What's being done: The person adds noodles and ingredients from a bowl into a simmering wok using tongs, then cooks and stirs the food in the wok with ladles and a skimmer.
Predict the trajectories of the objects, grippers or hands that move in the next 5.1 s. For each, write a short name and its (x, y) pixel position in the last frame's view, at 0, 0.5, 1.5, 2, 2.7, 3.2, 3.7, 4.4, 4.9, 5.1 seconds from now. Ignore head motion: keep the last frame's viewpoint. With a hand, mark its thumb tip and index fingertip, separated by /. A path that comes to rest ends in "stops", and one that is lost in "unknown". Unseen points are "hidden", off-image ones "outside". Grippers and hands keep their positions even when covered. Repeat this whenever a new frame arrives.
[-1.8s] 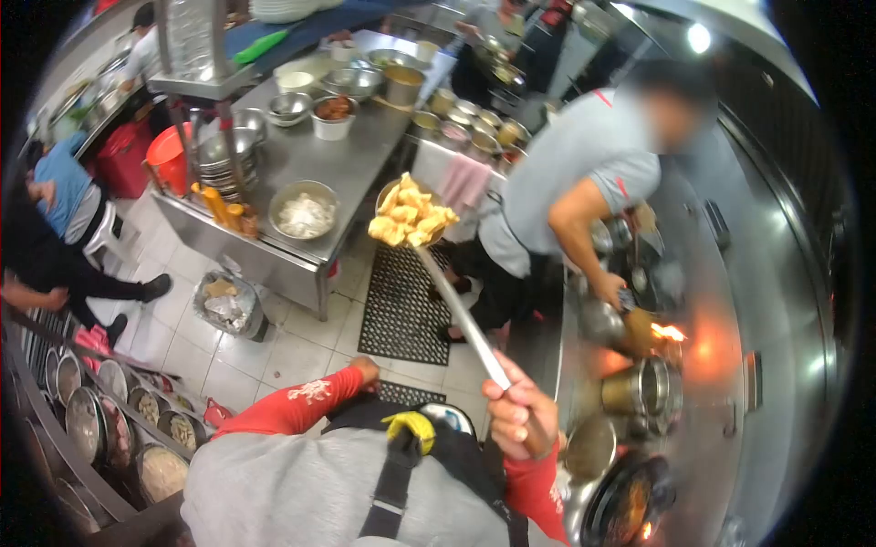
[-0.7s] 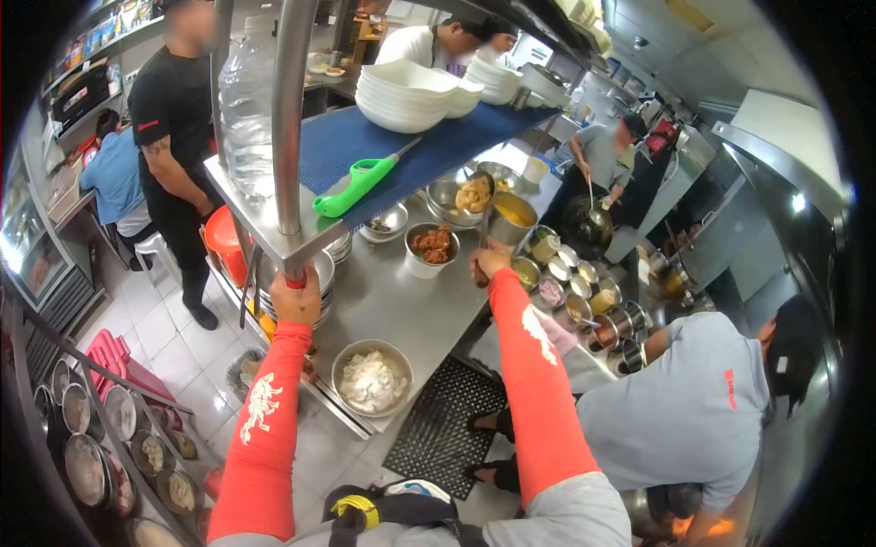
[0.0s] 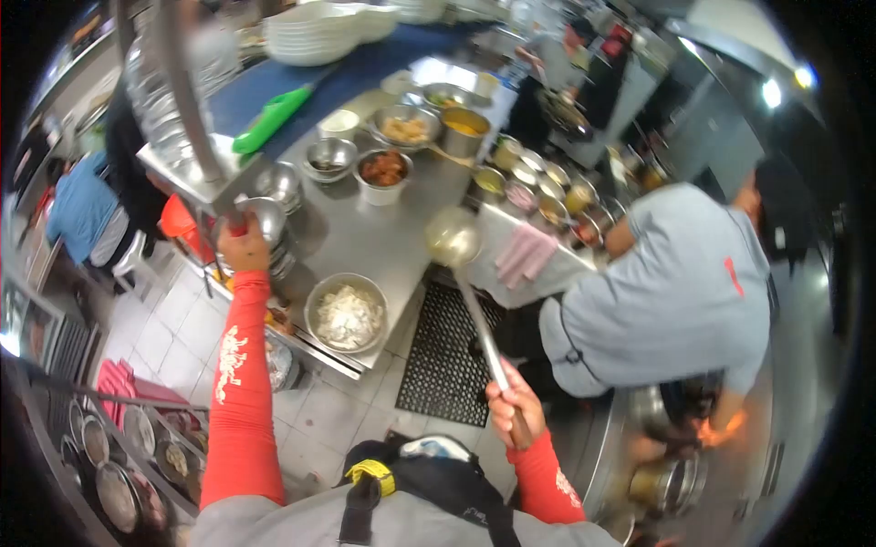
long steel ladle with wooden grip: (475, 309) (510, 525) outside outside outside stops
left hand: (249, 208)/(244, 214) (278, 230)/(263, 232) outside outside outside outside outside outside outside outside
right hand: (508, 392)/(502, 358) outside outside outside outside outside outside outside outside outside

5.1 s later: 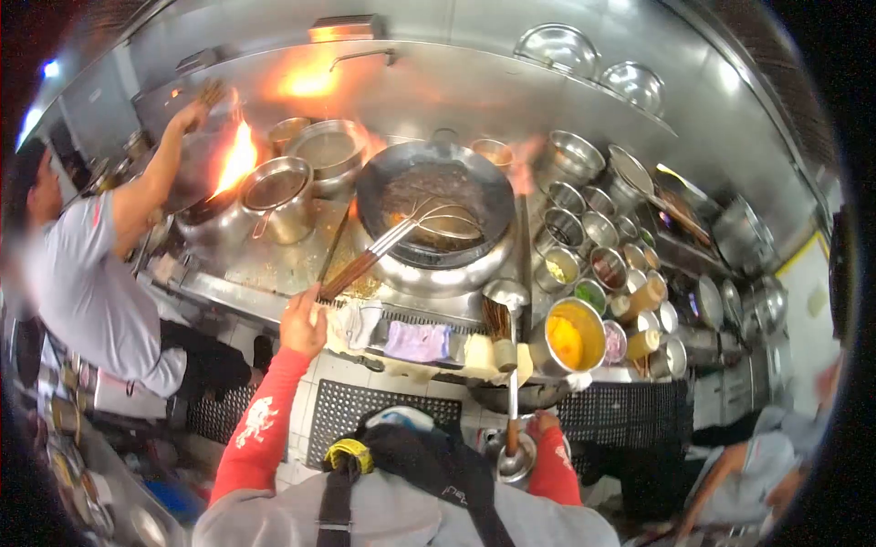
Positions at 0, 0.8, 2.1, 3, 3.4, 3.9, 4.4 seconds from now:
steel bowl with white floury contents: hidden (150, 536) (230, 457) (271, 335) (244, 282) (279, 251) (300, 230)
long steel tongs: hidden hidden (576, 459) (596, 248) (412, 220) (382, 197) (452, 178)
white floured noodle-like strips: hidden (151, 536) (235, 458) (273, 339) (243, 285) (280, 254) (300, 235)
left hand: (321, 311)/(317, 285) (215, 504)/(209, 499) (216, 469)/(222, 452) (275, 333)/(273, 337) (269, 284)/(268, 285) (289, 261)/(288, 261) (311, 247)/(308, 248)
right hand: (530, 420)/(532, 419) (482, 381)/(491, 381) (535, 463)/(530, 465) (565, 304)/(558, 297) (504, 248)/(495, 203) (443, 193)/(422, 162) (490, 183)/(499, 173)

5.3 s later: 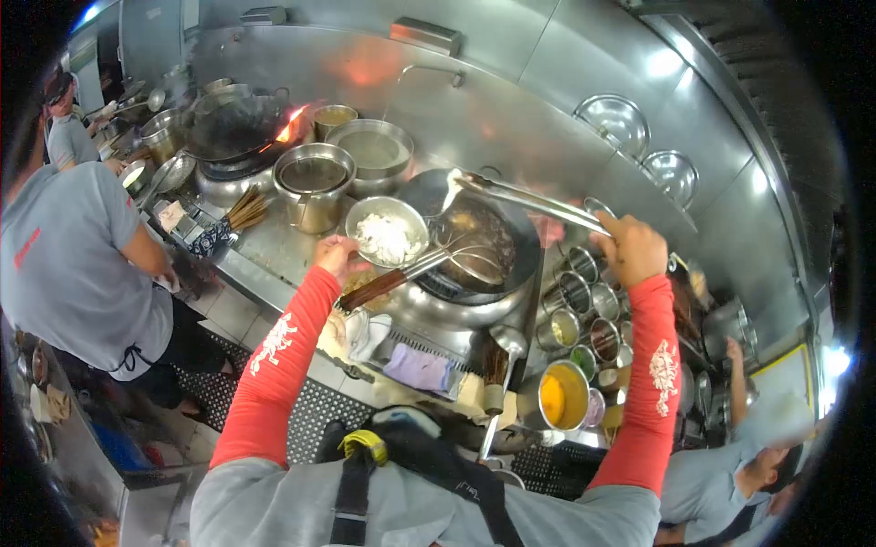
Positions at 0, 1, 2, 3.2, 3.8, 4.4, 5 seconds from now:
steel bowl with white floury contents: (386, 232) (384, 229) (406, 229) (399, 227) (377, 232) (389, 222) (379, 217)
long steel tongs: (541, 206) (474, 225) (515, 230) (497, 219) (518, 191) (473, 224) (511, 166)
white floured noodle-like strips: (383, 237) (379, 232) (406, 232) (397, 231) (376, 237) (389, 226) (380, 221)
left hand: (357, 243)/(355, 241) (357, 239)/(349, 244) (375, 243)/(371, 243) (370, 240)/(366, 243) (356, 243)/(352, 245) (360, 236)/(354, 240) (352, 232)/(345, 234)
right hand: (598, 239)/(602, 218) (531, 249)/(538, 228) (568, 249)/(576, 228) (544, 230)/(548, 208) (560, 204)/(567, 188) (518, 232)/(518, 206) (581, 187)/(583, 160)

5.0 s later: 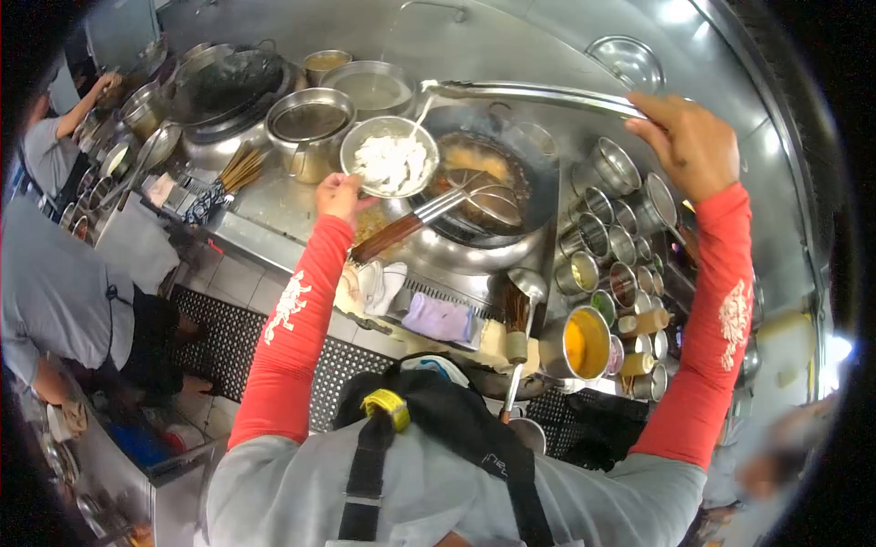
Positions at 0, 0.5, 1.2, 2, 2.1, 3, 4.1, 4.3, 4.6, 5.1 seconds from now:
steel bowl with white floury contents: (389, 157) (407, 161) (401, 173) (392, 162) (394, 160) (358, 183) (399, 168) (391, 168) (413, 152) (396, 162)
long steel tongs: (550, 96) (507, 154) (522, 117) (583, 36) (590, 24) (525, 124) (548, 163) (580, 154) (517, 160) (545, 127)
white floured noodle-like strips: (390, 161) (405, 164) (400, 177) (394, 162) (393, 163) (357, 188) (398, 172) (388, 173) (408, 155) (394, 163)
left hand: (359, 177)/(352, 179) (373, 181)/(368, 184) (371, 189)/(366, 193) (365, 177)/(360, 181) (368, 172)/(361, 176) (328, 205)/(323, 207) (373, 181)/(367, 186) (361, 185)/(354, 189) (381, 168)/(373, 173) (372, 175)/(365, 182)
right hand: (631, 124)/(631, 96) (564, 156)/(567, 133) (586, 118)/(578, 83) (667, 71)/(665, 45) (678, 63)/(677, 38) (559, 134)/(575, 127) (589, 177)/(596, 170) (613, 178)/(624, 170) (587, 181)/(585, 144) (632, 158)/(629, 130)

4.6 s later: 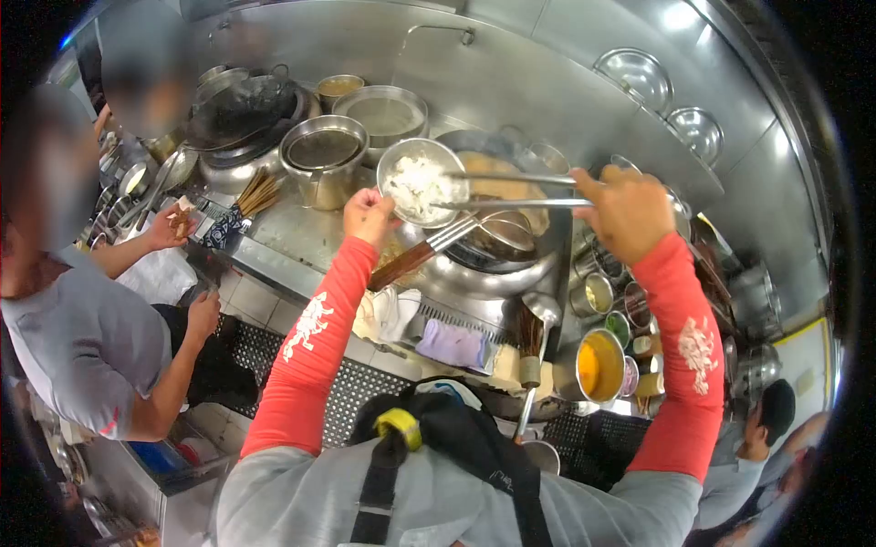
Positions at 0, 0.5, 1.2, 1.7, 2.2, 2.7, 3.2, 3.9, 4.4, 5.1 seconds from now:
steel bowl with white floury contents: (423, 183) (400, 194) (412, 187) (413, 193) (420, 185) (438, 191) (410, 195) (433, 187) (417, 194) (419, 185)
long steel tongs: (523, 191) (551, 155) (588, 160) (552, 165) (590, 187) (537, 178) (566, 140) (521, 184) (541, 160) (519, 168)
white floured noodle-like strips: (419, 186) (406, 193) (412, 193) (413, 198) (421, 189) (436, 193) (467, 124) (435, 184) (451, 158) hidden
right hand: (593, 210)/(590, 173) (638, 182)/(635, 154) (630, 193)/(640, 184) (611, 189)/(615, 171) (630, 218)/(640, 205) (603, 207)/(605, 176) (623, 169)/(629, 150) (586, 203)/(585, 171) (606, 181)/(607, 158) (584, 196)/(590, 172)

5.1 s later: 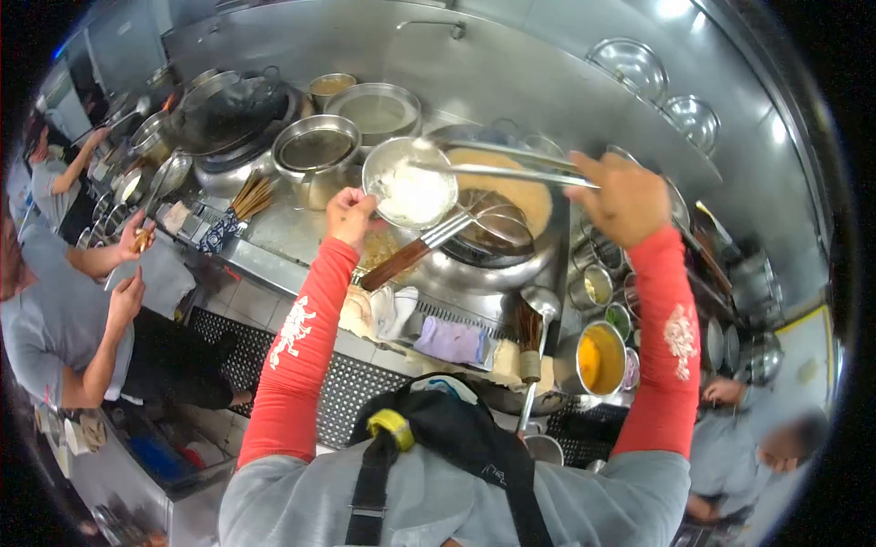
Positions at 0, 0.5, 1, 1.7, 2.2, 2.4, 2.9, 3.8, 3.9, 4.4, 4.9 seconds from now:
steel bowl with white floury contents: (409, 183) (390, 191) (349, 252) (203, 487) (132, 502) (122, 499) stops
long steel tongs: (509, 163) (543, 164) (556, 207) (497, 261) (480, 260) (534, 307) (565, 468) hidden hidden hidden hidden
left hand: (374, 197)/(366, 202) (358, 209)/(353, 212) (316, 277)/(314, 278) (218, 509)/(218, 507) (143, 504)/(145, 498) (189, 436)/(195, 435) (288, 425)/(288, 419) (432, 402)/(434, 377) (474, 331)/(480, 300) (389, 283)/(404, 253) (384, 286)/(396, 256)
right hand: (577, 189)/(582, 164) (600, 199)/(608, 182) (588, 254)/(583, 257) (506, 287)/(471, 290) (480, 312)/(443, 304) (514, 359)/(488, 352) (533, 509)/(534, 513) (527, 401)/(527, 399) (526, 409)/(527, 407) (554, 458)/(552, 457) (545, 441)/(544, 437)

